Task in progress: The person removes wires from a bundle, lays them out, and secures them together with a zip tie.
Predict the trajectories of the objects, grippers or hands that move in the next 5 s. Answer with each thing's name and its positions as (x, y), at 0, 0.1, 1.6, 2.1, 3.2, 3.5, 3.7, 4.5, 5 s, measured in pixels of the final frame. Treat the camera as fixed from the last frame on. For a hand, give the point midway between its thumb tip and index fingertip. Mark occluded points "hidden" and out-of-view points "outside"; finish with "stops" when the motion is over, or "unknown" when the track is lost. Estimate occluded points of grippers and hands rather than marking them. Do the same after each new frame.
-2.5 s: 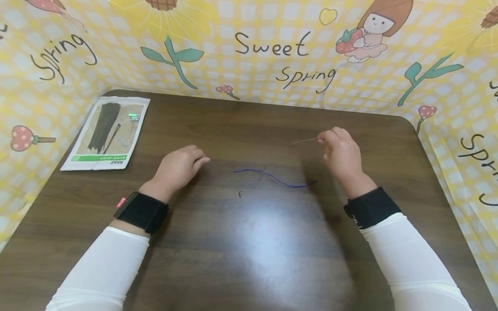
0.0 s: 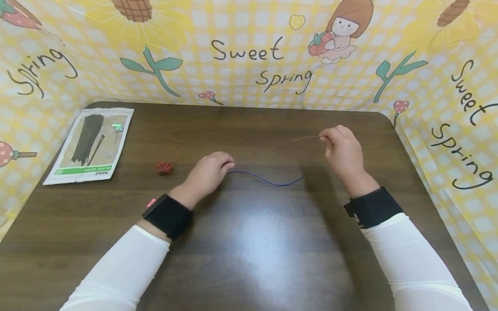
thin dark brown wire: (275, 148) (275, 147) (263, 158) (262, 165) (261, 166) (261, 162) (261, 157) (258, 156) (256, 157)
left hand: (227, 164) (224, 165) (206, 160) (207, 168) (208, 170) (208, 169) (209, 170) (206, 169) (180, 156)
right hand: (313, 137) (314, 138) (309, 157) (308, 166) (302, 172) (301, 174) (299, 175) (295, 169) (277, 179)

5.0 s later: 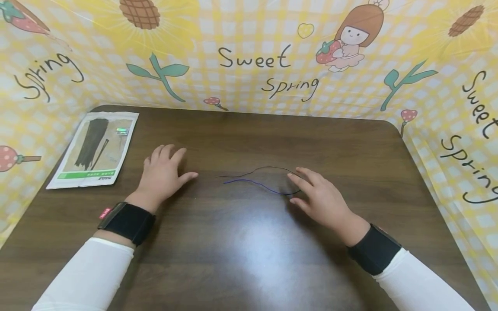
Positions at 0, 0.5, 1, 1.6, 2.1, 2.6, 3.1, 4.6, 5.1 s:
tangled red and black wire bundle: (169, 173) (169, 173) hidden hidden hidden (237, 178) hidden hidden hidden
left hand: (184, 162) (176, 166) (176, 167) (167, 166) (186, 164) (230, 180) (249, 182) (238, 186) (237, 180)
right hand: (282, 187) (279, 195) (280, 195) (281, 195) (281, 183) (259, 178) (254, 178) (270, 171) (278, 165)

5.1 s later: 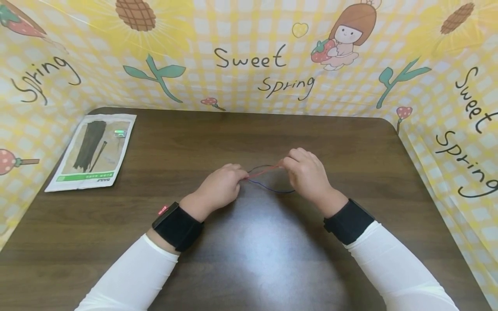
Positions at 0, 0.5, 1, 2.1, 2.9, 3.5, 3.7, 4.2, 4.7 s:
tangled red and black wire bundle: hidden (236, 176) (236, 178) (230, 179) stops
left hand: (235, 179) (233, 177) (227, 181) (227, 180) (223, 180) stops
right hand: (275, 164) (279, 163) (279, 164) (284, 164) (296, 166) (295, 165) (294, 164) (293, 164) (295, 160)

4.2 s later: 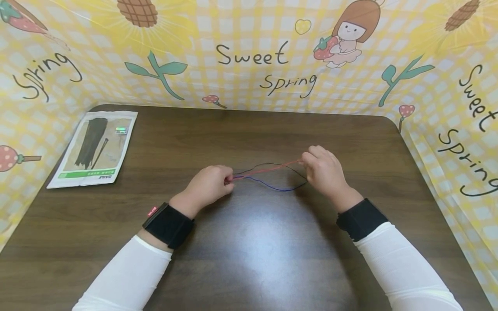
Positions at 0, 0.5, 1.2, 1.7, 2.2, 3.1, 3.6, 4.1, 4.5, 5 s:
red wire: (268, 169) (269, 167) (271, 167) (287, 155) (283, 161) (275, 162) (273, 161) (275, 159) (274, 159) (271, 160)
tangled red and black wire bundle: (227, 181) (228, 178) (225, 178) (209, 182) hidden hidden (178, 171) stops
left hand: (222, 184) (222, 181) (222, 179) (206, 185) (193, 172) (186, 169) (225, 159) (232, 166) (228, 168) (222, 171)
right hand: (295, 162) (297, 158) (303, 159) (325, 152) (320, 155) (309, 158) (307, 157) (309, 155) (310, 154) (306, 153)

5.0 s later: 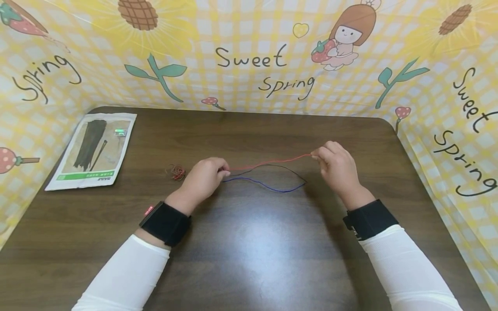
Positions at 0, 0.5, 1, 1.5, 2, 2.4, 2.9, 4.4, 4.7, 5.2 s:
red wire: (270, 162) (268, 163) (266, 167) (264, 170) (264, 174) (264, 177) stops
left hand: (221, 173) (218, 174) (214, 174) (213, 174) (214, 176) (214, 178) (216, 179) (187, 168) (183, 169) (178, 170)
right hand: (305, 154) (304, 156) (303, 164) (297, 171) (296, 175) (295, 178) (293, 178) (280, 184) stops

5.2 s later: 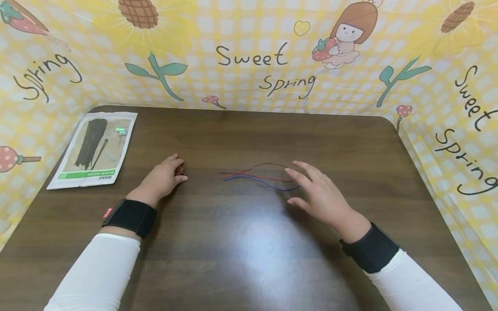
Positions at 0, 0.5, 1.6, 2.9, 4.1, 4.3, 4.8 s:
tangled red and black wire bundle: (180, 169) (176, 167) (231, 173) (253, 181) (251, 178) stops
left hand: (178, 168) (175, 170) (228, 170) (247, 182) (242, 181) (241, 182) (239, 184)
right hand: (279, 186) (281, 185) (273, 174) (253, 181) (252, 174) (246, 176) (245, 177)

